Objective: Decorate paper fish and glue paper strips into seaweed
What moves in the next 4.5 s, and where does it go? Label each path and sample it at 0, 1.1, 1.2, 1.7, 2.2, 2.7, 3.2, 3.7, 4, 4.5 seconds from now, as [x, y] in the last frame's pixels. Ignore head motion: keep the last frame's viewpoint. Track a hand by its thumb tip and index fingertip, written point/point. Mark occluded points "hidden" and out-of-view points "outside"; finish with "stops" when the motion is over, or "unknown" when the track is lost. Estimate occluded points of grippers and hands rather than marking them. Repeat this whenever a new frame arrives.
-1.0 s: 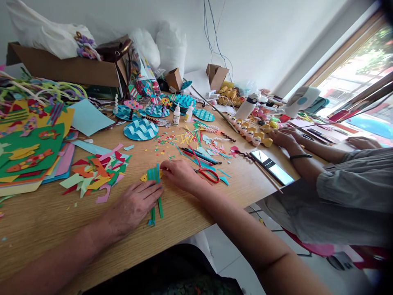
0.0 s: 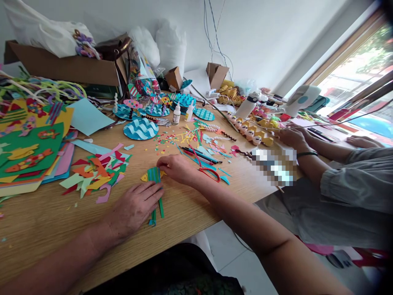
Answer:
left hand: [155, 200]/[164, 192] [157, 200]/[163, 192] [157, 200]/[163, 192] [157, 201]/[163, 192] [156, 202]/[162, 193] [156, 201]/[162, 193] [140, 189]/[148, 188] [152, 182]/[158, 185] [151, 183]/[159, 188] [152, 186]/[159, 191]
right hand: [162, 167]/[157, 169] [160, 170]/[154, 172] [160, 169]/[154, 171] [160, 169]/[154, 171] [159, 171]/[153, 172] [162, 157]/[156, 158] [173, 194]/[169, 195] [167, 218]/[167, 219] [167, 219]/[167, 220] [172, 207]/[173, 208]

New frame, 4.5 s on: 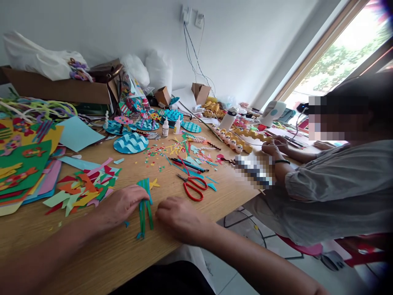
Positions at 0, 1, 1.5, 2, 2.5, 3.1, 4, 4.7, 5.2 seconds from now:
long green paper strip: hidden hidden [189, 148] [188, 149] [157, 211] [163, 210] [154, 196] stops
left hand: [142, 197]/[149, 202] [131, 198]/[146, 197] [130, 196]/[145, 195] [129, 183]/[135, 180] [151, 181]/[149, 187] [157, 175]/[156, 180] [152, 175]/[151, 178] stops
right hand: [161, 216]/[162, 218] [187, 149]/[190, 145] [187, 143]/[190, 142] [185, 144]/[184, 142] [153, 203]/[153, 202] [160, 199]/[155, 200] [155, 201]/[157, 201] [154, 200]/[155, 201] [154, 200]/[153, 201]

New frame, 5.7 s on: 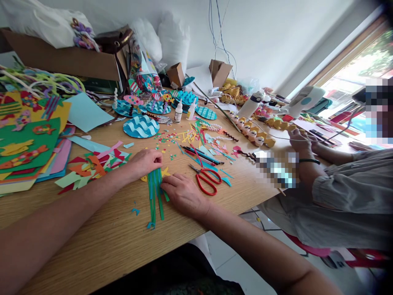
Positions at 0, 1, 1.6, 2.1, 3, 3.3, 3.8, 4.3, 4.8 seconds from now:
long green paper strip: [163, 187] [162, 186] [163, 193] [163, 193] [163, 193] [163, 193] [164, 197] stops
left hand: [160, 164]/[158, 166] [161, 164]/[159, 167] [162, 164]/[159, 167] [163, 164]/[159, 167] [161, 164]/[160, 166] [161, 163]/[159, 167] [155, 187]/[163, 189] [154, 193]/[164, 189] [152, 194]/[165, 189]
right hand: [164, 190]/[164, 191] [155, 215]/[162, 199] [169, 174]/[161, 177] [165, 175]/[156, 172] [170, 183]/[162, 179] [166, 174]/[159, 172] [168, 174]/[161, 172] [167, 166]/[161, 165] [167, 166]/[161, 165]

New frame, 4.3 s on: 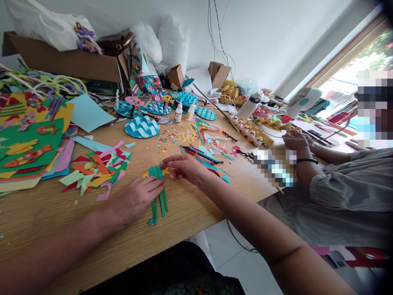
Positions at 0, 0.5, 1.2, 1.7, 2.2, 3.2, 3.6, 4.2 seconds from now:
left hand: [156, 191]/[165, 188] [154, 191]/[166, 188] [153, 191]/[164, 189] [150, 181]/[160, 181] [151, 179]/[160, 180] [156, 188]/[165, 188] [156, 189]/[164, 189] [151, 188]/[163, 189]
right hand: [168, 165]/[162, 164] [168, 165]/[162, 164] [171, 176]/[165, 177] [171, 178]/[162, 178] [169, 180]/[162, 179] [169, 172]/[160, 172] [167, 167]/[159, 166] [172, 158]/[169, 155]

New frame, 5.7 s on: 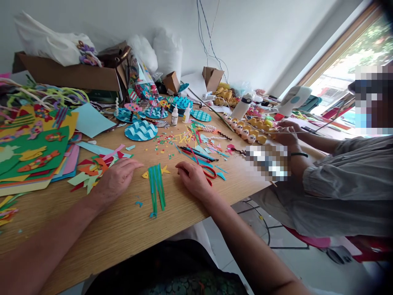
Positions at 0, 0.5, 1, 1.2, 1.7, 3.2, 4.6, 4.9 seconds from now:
short blue paper strip: [220, 169] [220, 169] [220, 169] [220, 169] [220, 170] [173, 172] [162, 171] [162, 171]
left hand: [131, 170]/[143, 167] [135, 174]/[148, 171] [139, 179]/[151, 178] [141, 181]/[152, 179] [141, 181]/[152, 179] [173, 167]/[168, 172] [161, 165]/[161, 168] [160, 165]/[161, 168]
right hand: [180, 170]/[174, 169] [175, 180]/[171, 182] [206, 177]/[203, 178] [224, 173]/[222, 171] [225, 171]/[223, 173] [180, 173]/[176, 171] [165, 177]/[164, 180] [165, 178]/[165, 181]

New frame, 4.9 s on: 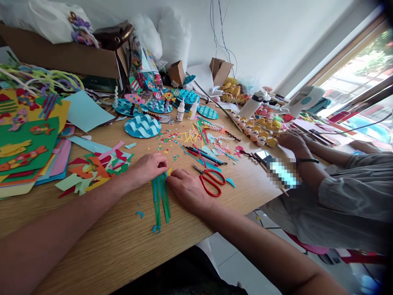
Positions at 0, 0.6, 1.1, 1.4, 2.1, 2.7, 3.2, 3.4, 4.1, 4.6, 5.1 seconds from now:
left hand: [164, 168]/[165, 171] [164, 168]/[164, 171] [163, 168]/[164, 171] [164, 168]/[166, 170] [165, 168]/[165, 171] [158, 182]/[167, 184] [157, 188]/[166, 186] stops
right hand: [170, 183]/[169, 186] [170, 184]/[169, 186] [170, 184]/[169, 186] [164, 190]/[166, 189] [171, 174]/[164, 176] [170, 174]/[163, 177] [172, 168]/[165, 170] [171, 171]/[164, 174] [171, 170]/[165, 173] [171, 169]/[164, 171] [169, 171]/[163, 174]

